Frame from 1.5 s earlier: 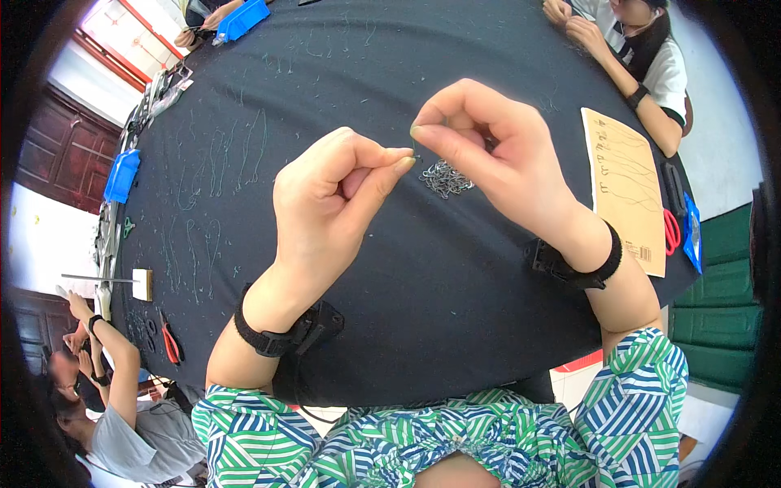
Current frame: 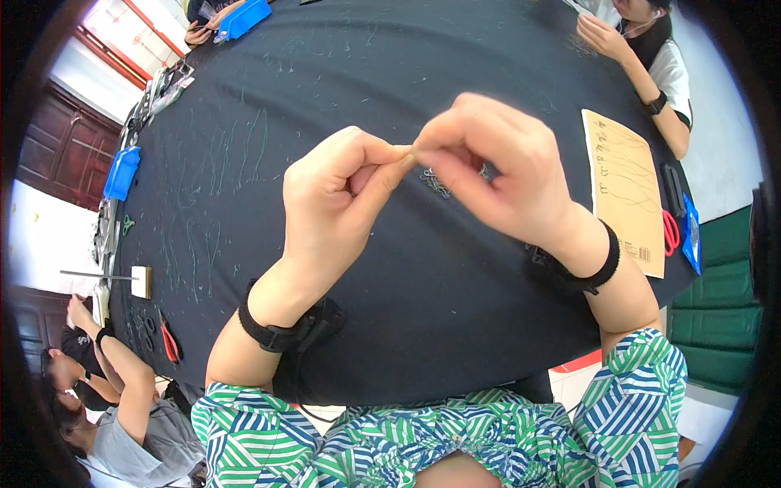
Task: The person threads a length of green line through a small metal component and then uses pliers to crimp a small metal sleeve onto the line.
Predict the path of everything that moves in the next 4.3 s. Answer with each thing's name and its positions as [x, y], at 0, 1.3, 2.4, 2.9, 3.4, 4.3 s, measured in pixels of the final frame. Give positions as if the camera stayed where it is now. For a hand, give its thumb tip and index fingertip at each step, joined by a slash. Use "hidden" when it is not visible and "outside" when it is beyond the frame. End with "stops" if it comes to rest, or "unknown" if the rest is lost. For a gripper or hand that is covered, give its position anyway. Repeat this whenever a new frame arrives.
pliers with black and teal handles: hidden [521, 158] [521, 158] [521, 158] [505, 151] [441, 129]
length of green line: [411, 150] [415, 154] [365, 118] [357, 117] [362, 122] [369, 119]
left hand: [405, 164]/[399, 157] [405, 165]/[393, 164] [342, 123]/[353, 115] [335, 116]/[347, 118] [348, 119]/[357, 124] [362, 125]/[362, 124]
right hand: [436, 157]/[440, 146] [415, 146]/[413, 152] [410, 190]/[412, 188] [488, 129]/[487, 96] [516, 168]/[524, 158] [489, 179]/[508, 152]

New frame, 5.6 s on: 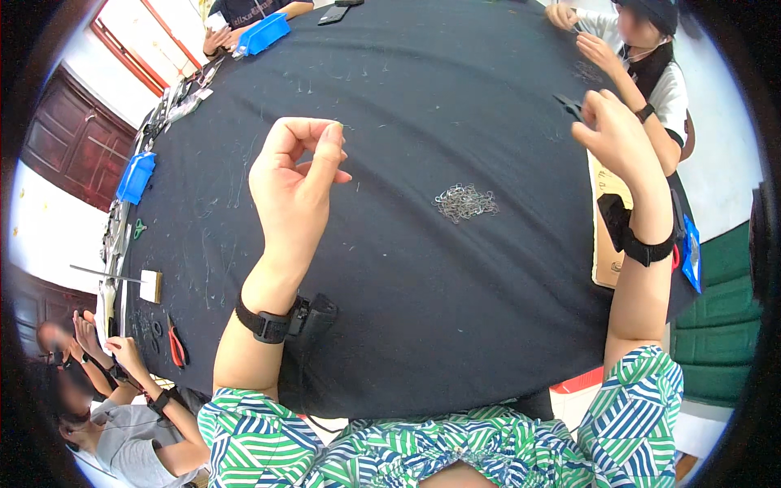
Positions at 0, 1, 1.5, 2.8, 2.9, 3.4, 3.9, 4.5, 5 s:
pliers with black and teal handles: [576, 112] [459, 151] [504, 149] hidden hidden hidden hidden [528, 176] [528, 176]
length of green line: [344, 127] [386, 143] [377, 137] [436, 177] [434, 177] [434, 181] [434, 185] [451, 148] [462, 197]
left hand: [337, 130]/[336, 131] [373, 147]/[370, 149] [366, 145]/[366, 142] [417, 195]/[421, 171] [418, 194]/[417, 169] [420, 191]/[415, 188] [425, 195]/[420, 193] [416, 181]/[414, 183] [424, 202]/[424, 202]
right hand: [587, 122]/[602, 121] [491, 191]/[508, 169] [520, 180]/[534, 162] [452, 182]/[452, 187] [452, 182]/[452, 185] [448, 186]/[455, 187] [451, 186]/[452, 187] [497, 123]/[503, 115] [564, 102]/[568, 92]

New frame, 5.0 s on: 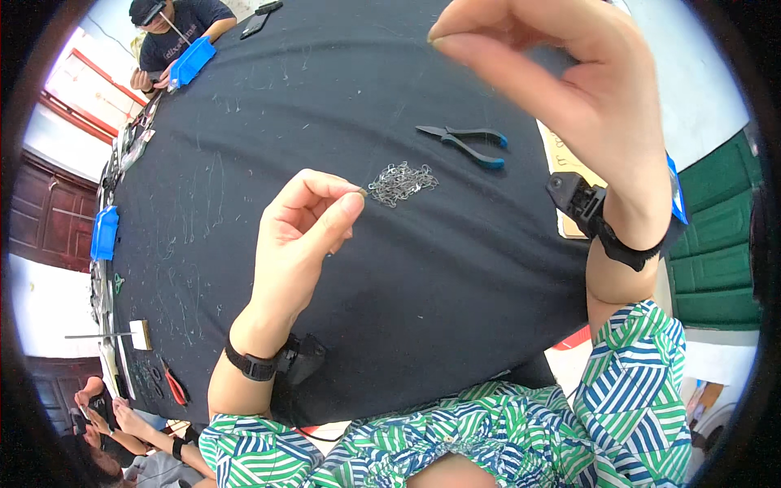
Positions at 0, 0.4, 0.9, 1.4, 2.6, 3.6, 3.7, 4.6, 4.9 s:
length of green line: [371, 187] [383, 196] [409, 222] [406, 210] [354, 187] [346, 182] [346, 183] [379, 139] [295, 192]
left hand: [349, 197]/[349, 197] [367, 202]/[370, 200] [404, 233]/[402, 232] [407, 232]/[404, 228] [346, 202]/[342, 195] [327, 184]/[323, 163] [326, 183]/[322, 162] [305, 187]/[289, 163] [201, 247]/[185, 220]
right hand: [452, 47]/[455, 34] [434, 42]/[428, 34] [415, 122]/[401, 109] [408, 126]/[391, 104] [378, 182]/[378, 170] [369, 177]/[369, 170] [369, 177]/[369, 170] [464, 93]/[477, 94] [436, 137]/[452, 131]

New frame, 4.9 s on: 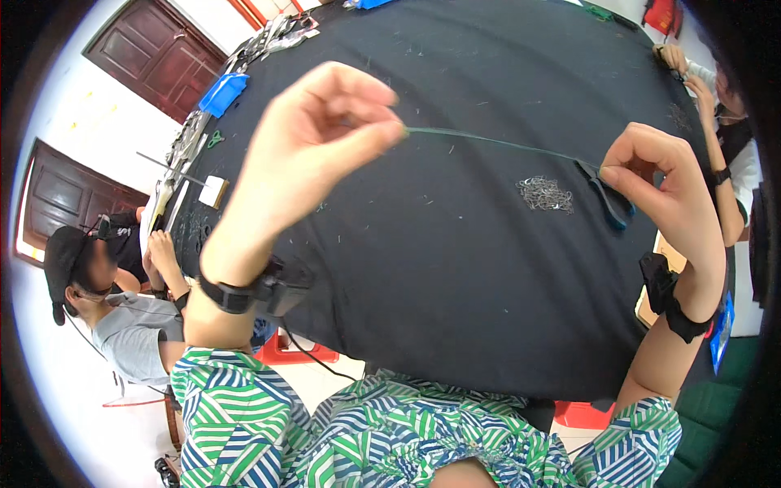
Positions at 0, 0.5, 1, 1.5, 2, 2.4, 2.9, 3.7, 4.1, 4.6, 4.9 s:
length of green line: [500, 143] [246, 118] [247, 188] hidden hidden hidden hidden hidden hidden hidden hidden
length of green line: hidden hidden hidden hidden hidden hidden [625, 153] [533, 162] [540, 168] [546, 188] [544, 190]
left hand: [390, 132]/[386, 101] [231, 114]/[230, 105] [238, 182]/[239, 178] [234, 182]/[234, 185] [475, 292]/[478, 274] [517, 326]/[512, 315] [513, 320]/[512, 314] [480, 138]/[481, 146] [520, 166]/[534, 150] [533, 189]/[535, 188] [528, 195]/[528, 194]
right hand: [611, 172]/[624, 175] [598, 198]/[606, 197] [599, 196]/[608, 194] [617, 192]/[623, 194] [658, 162]/[660, 158] [640, 168]/[641, 163] [635, 156]/[638, 152] [604, 181]/[610, 173] [586, 181]/[595, 172] [574, 192]/[585, 183] [568, 198]/[579, 187]

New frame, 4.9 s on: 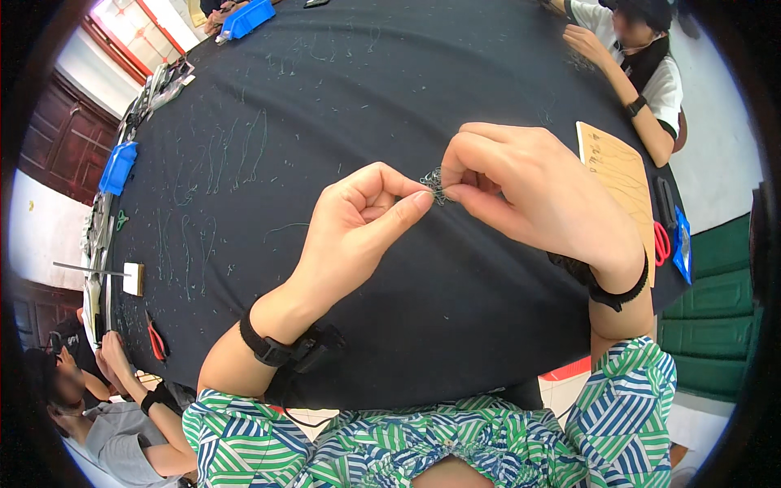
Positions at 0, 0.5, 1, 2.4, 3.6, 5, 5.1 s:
length of green line: [436, 192] [435, 201] [387, 224] [381, 224] [390, 189] [395, 191] [400, 189]
small metal swivel: hidden hidden hidden [464, 167] [413, 176] stops
left hand: [420, 201]/[420, 199] [426, 200]/[426, 204] [417, 196]/[419, 203] [413, 190]/[415, 196] [400, 169]/[403, 176] [400, 174]/[407, 185] [401, 177]/[409, 186]
right hand: [465, 192]/[473, 177] [470, 186]/[471, 178] [491, 171]/[490, 166] [473, 166]/[477, 160] [428, 182]/[435, 172] [438, 178]/[443, 170] [436, 176]/[441, 168]

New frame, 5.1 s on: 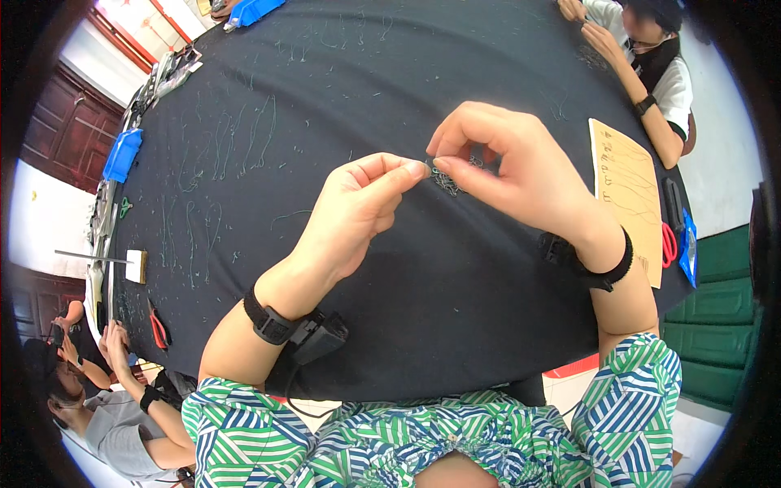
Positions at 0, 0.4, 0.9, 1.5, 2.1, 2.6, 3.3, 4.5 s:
length of green line: [412, 177] [424, 171] [424, 168] [426, 165] [425, 166] [417, 165] [396, 158] [436, 161]
small metal swivel: [431, 166] [429, 168] [425, 165] [427, 164] [429, 166] [420, 161] [392, 143] [432, 169]
left hand: [414, 165]/[421, 174] [416, 167]/[423, 177] [418, 164]/[421, 175] [411, 163]/[417, 174] [413, 164]/[416, 168] [408, 159]/[412, 167] [374, 139]/[378, 147] [419, 172]/[417, 171]
right hand: [450, 164]/[455, 156] [445, 177]/[458, 166] [437, 183]/[440, 155] [445, 172]/[451, 161] [449, 173]/[449, 158] [441, 164]/[422, 136] [479, 146]/[491, 167] [466, 157]/[462, 152]

